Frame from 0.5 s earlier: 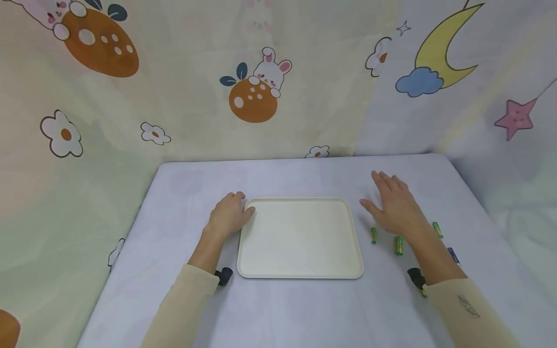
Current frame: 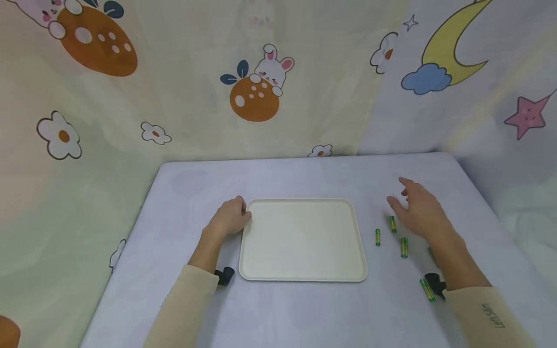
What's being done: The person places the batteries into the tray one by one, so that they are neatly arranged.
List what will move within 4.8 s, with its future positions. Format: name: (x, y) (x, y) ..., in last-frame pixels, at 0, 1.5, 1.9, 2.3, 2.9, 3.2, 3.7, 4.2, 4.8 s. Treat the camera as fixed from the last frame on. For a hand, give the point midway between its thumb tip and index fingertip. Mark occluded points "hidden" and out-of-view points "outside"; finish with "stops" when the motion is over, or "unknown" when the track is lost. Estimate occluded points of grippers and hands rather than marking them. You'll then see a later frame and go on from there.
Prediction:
large green and gold battery: (426, 223) (426, 223) (426, 223) (426, 222) (416, 216) (403, 211) (381, 210) (343, 213) (297, 223)
right hand: (398, 190) (431, 214) (431, 219) (432, 220) (418, 213) (405, 207) (382, 205) (346, 210) (298, 221)

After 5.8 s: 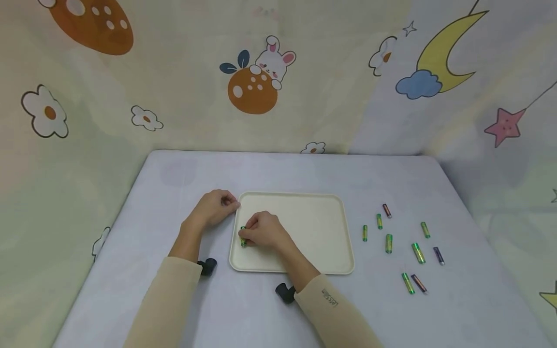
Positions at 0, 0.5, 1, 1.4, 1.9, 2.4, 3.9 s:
right hand: (244, 234) (243, 237) (256, 238) (279, 232) (318, 224) (359, 221) (392, 239)

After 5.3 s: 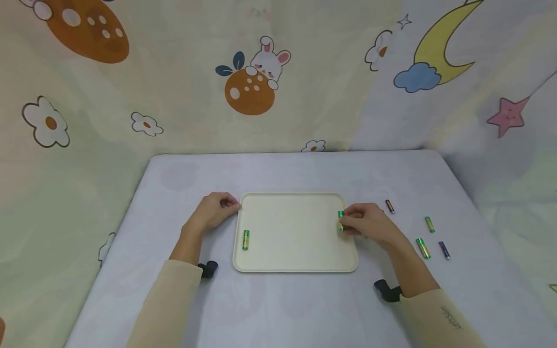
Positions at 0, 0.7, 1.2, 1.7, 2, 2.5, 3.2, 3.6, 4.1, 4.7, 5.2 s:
large green and gold battery: (340, 220) (291, 219) (259, 234) (250, 237) (245, 238) (260, 237) stops
right hand: (343, 221) (294, 221) (262, 235) (254, 238) (254, 236) (273, 238) (312, 233) (342, 230) (383, 225) (413, 228) (428, 234)

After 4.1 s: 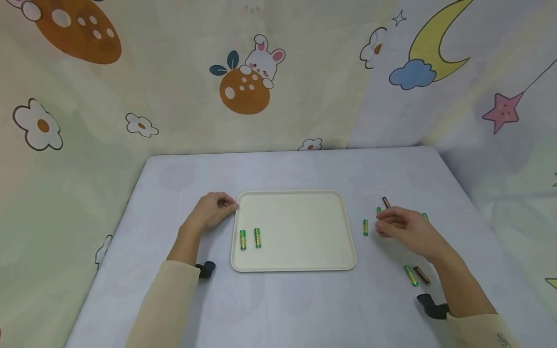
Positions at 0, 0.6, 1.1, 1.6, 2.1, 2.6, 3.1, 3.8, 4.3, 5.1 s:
large green and gold battery: (419, 245) (419, 245) (419, 245) (420, 244) (413, 241) (395, 223) (365, 215) (308, 221) (277, 231) (260, 238)
right hand: (380, 223) (410, 225) (425, 231) (425, 240) (417, 238) (395, 219) (367, 212) (307, 219) (277, 229) (262, 235)

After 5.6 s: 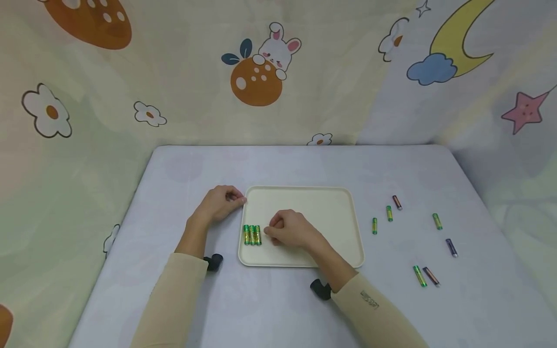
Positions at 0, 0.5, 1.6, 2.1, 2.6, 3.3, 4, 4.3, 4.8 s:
small green and gold battery: (374, 225) (374, 225) (374, 225) (374, 225) (374, 225) (375, 226) (359, 220) (350, 216) (317, 218)
right hand: (269, 232) (291, 229) (341, 224) (367, 218) (381, 216) (379, 225) (362, 218) (352, 215) (320, 218)

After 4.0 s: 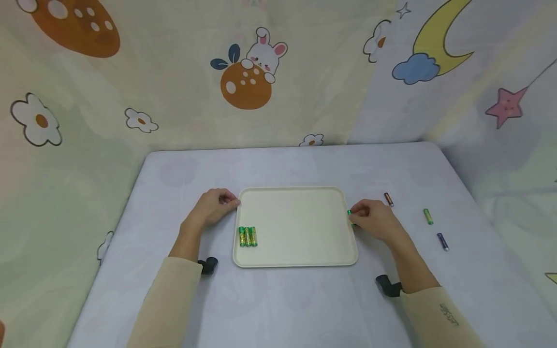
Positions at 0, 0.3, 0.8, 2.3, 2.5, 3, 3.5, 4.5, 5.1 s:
small green and gold battery: (351, 217) (341, 214) (309, 218) (257, 237) stops
right hand: (354, 216) (343, 213) (312, 217) (263, 233) (270, 232) (296, 225) (330, 214) (372, 204) (387, 206)

